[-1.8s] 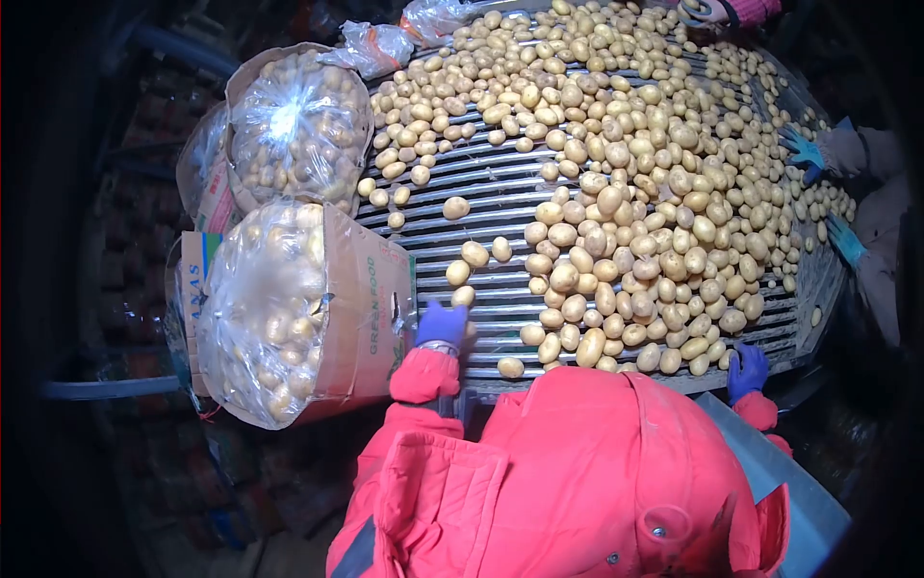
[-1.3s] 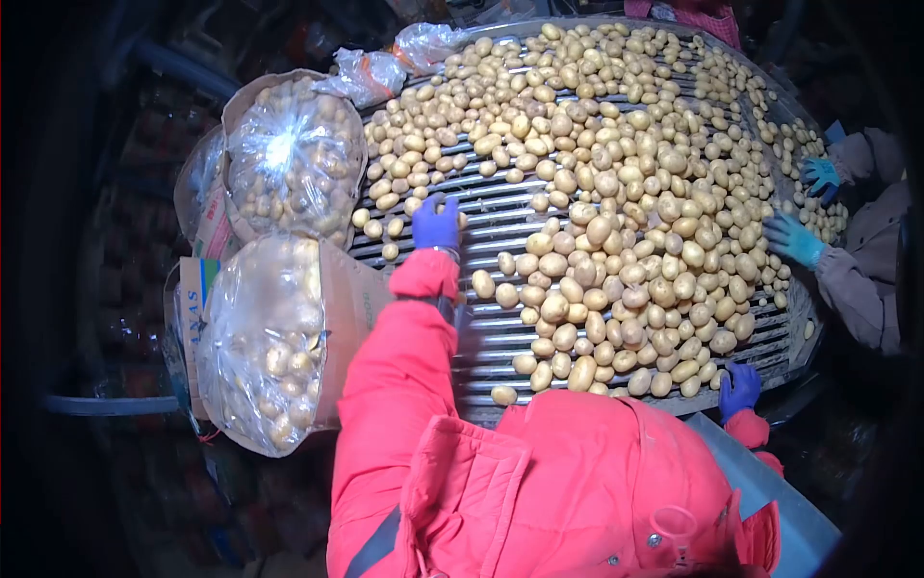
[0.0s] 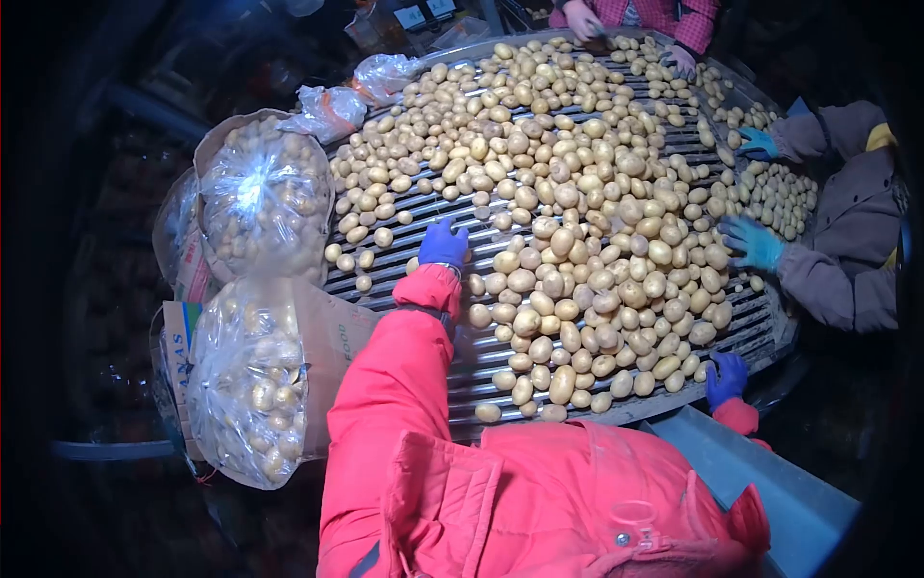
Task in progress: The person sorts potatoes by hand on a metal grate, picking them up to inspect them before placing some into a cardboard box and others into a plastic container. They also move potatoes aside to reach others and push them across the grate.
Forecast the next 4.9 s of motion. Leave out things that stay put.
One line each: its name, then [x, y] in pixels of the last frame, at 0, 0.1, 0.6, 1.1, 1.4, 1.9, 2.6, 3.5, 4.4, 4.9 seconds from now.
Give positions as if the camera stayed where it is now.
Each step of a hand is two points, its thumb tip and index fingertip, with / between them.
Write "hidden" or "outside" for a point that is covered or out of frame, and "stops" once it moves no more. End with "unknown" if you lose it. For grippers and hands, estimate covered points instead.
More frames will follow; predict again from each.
handful of yellow potatoes: hidden hidden [494, 214] [550, 354] [599, 467] [610, 544] hidden hidden hidden hidden
left hand: [467, 229]/[455, 219] [476, 227]/[460, 215] [502, 210]/[492, 212] [548, 312]/[577, 318] [628, 446]/[623, 461] [621, 547]/[620, 544] [588, 395]/[593, 393] [489, 350]/[480, 324] [410, 371]/[402, 332] [518, 345]/[518, 313]
right hand: [710, 366]/[714, 356] [710, 366]/[714, 356] [710, 366]/[715, 355] [728, 398]/[738, 391] [674, 507]/[676, 507] [571, 569]/[571, 570] [645, 493]/[647, 491] [660, 334]/[655, 302] [715, 278]/[714, 261] [722, 334]/[723, 331]

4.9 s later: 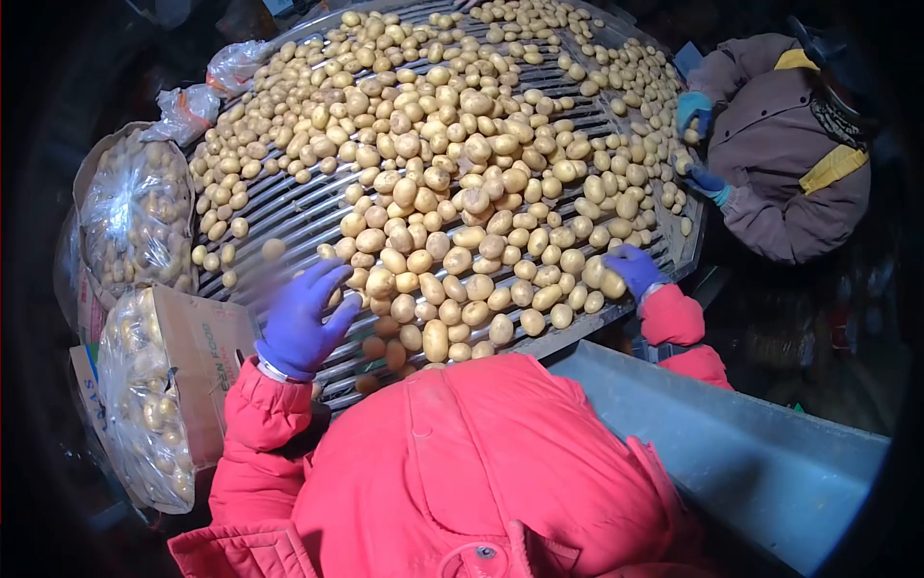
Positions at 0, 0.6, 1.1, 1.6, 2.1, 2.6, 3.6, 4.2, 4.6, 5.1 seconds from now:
handful of large yellow potatoes: [612, 280] [621, 255] [624, 232] [627, 211] [594, 202] [589, 215] [625, 248] [672, 389] [626, 472] hidden
left hand: [352, 303]/[346, 269] [360, 311]/[355, 281] [358, 319]/[352, 290] [359, 316]/[354, 290] [359, 318]/[353, 291] [367, 315]/[362, 289] [361, 321]/[355, 294] [384, 367]/[382, 340] [450, 390]/[456, 365] [445, 409]/[452, 385]
right hand: [604, 259]/[607, 257] [633, 253]/[620, 243] [567, 321]/[562, 285] [613, 218]/[627, 203] [581, 224]/[595, 197] [579, 231]/[585, 203] [635, 239]/[618, 236] [682, 371]/[670, 363] [644, 475]/[636, 469] [633, 421]/[631, 415]

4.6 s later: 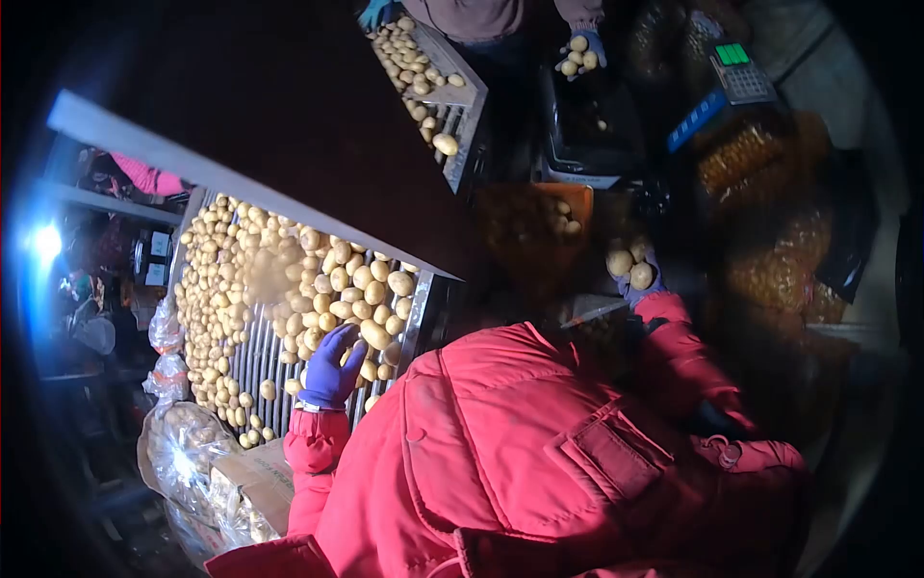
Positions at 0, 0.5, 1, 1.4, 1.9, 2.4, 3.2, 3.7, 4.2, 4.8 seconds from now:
handful of tan potatoes: hidden hidden hidden hidden hidden hidden hidden [310, 167] [267, 230] [229, 304]
left hand: [363, 348]/[355, 330] [372, 362]/[363, 343] [356, 395]/[335, 382] [336, 358]/[301, 349] [313, 289]/[297, 291] [282, 253]/[262, 258] [273, 171]/[262, 167] [315, 170]/[308, 166] [345, 188]/[345, 177] [217, 302]/[218, 293]
right hand: [648, 248]/[635, 253] [584, 225]/[579, 224] [476, 188]/[471, 174] [421, 203]/[417, 191] [411, 197]/[421, 188] [408, 194]/[413, 187] [404, 186]/[409, 182] stops

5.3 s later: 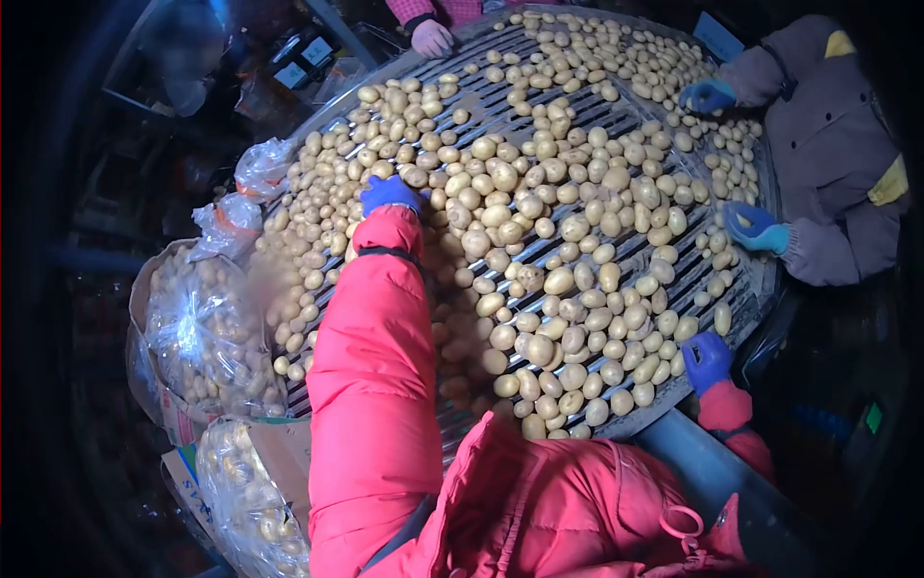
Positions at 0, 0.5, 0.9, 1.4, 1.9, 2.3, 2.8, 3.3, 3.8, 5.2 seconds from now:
handful of tan potatoes: [413, 182] [463, 194] [529, 199] [579, 220] [590, 285] [546, 487] [596, 527] hidden hidden hidden
left hand: [426, 195]/[395, 185] [484, 204]/[453, 180] [551, 189]/[525, 180] [584, 267]/[576, 244] [606, 324]/[596, 285] [550, 480]/[558, 484] [619, 510]/[609, 524] [683, 491]/[685, 481] [585, 470]/[587, 452] [545, 446]/[502, 399]
right hand: [686, 345]/[693, 347] [686, 344]/[693, 348] [687, 345]/[693, 346] [687, 344]/[695, 347] [690, 345]/[695, 346] [690, 344]/[697, 342] [682, 452]/[676, 443] [686, 490]/[693, 472] [656, 462]/[656, 454] [674, 368]/[680, 355]

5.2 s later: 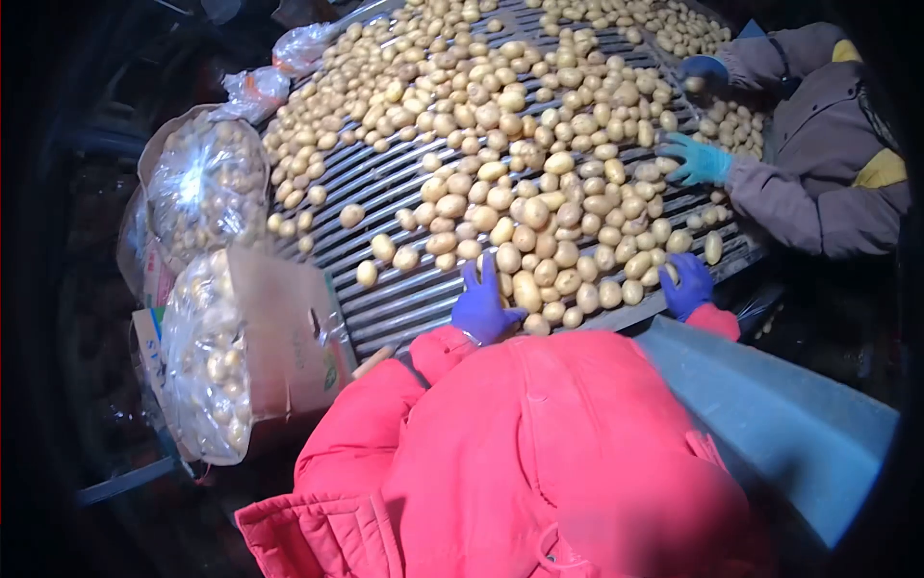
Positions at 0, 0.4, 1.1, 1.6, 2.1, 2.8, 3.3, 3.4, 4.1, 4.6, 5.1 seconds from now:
small yellow potato: hidden hidden [664, 242] [628, 231] [641, 248] stops
handful of oval potatoes: [527, 292] [527, 292] [527, 292] [527, 292] [528, 286] [523, 251] [535, 236] [524, 233] [462, 210] [361, 228] [354, 264]
left hand: [524, 317]/[489, 254] [537, 266]/[548, 246] [558, 267]/[553, 250] [540, 256]/[545, 229] [542, 310]/[533, 266] [509, 244]/[527, 222] [540, 226]/[547, 216] [523, 219]/[533, 215] [480, 209]/[446, 190] [343, 218]/[367, 204] [367, 249]/[350, 259]
right hand: [663, 269]/[670, 258] [661, 270]/[668, 258] [650, 240]/[652, 230] [625, 234]/[612, 222] [639, 236]/[626, 242] stops

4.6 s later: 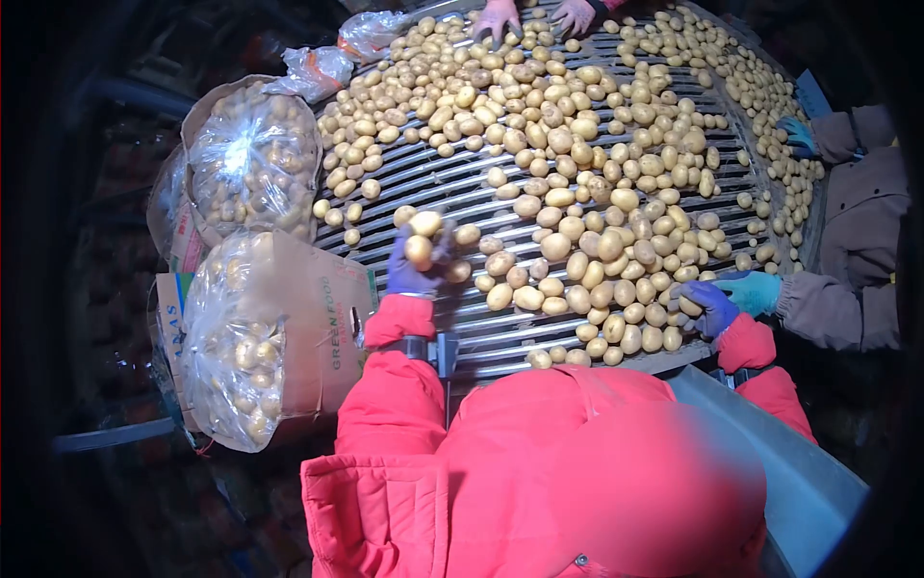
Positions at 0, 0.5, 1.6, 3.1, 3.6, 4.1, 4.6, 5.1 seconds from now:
small yellow potato: [690, 305] [689, 304] [691, 305] [660, 488] [587, 519] hidden hidden hidden
handful of oval potatoes: [423, 237] [404, 269] [502, 209] [599, 458] hidden hidden hidden hidden
left hand: [405, 223]/[431, 213] [420, 256]/[400, 262] [491, 182]/[509, 183] [617, 437]/[610, 437] [655, 476]/[664, 464] [591, 326]/[599, 313] [299, 393]/[316, 312] [358, 288]/[366, 262]
right hand: [690, 290]/[676, 293] [688, 291]/[676, 294] [690, 287]/[675, 293] [676, 487]/[674, 477] [595, 515]/[594, 510] [630, 474]/[626, 469] [604, 336]/[629, 315] [560, 332]/[603, 303]

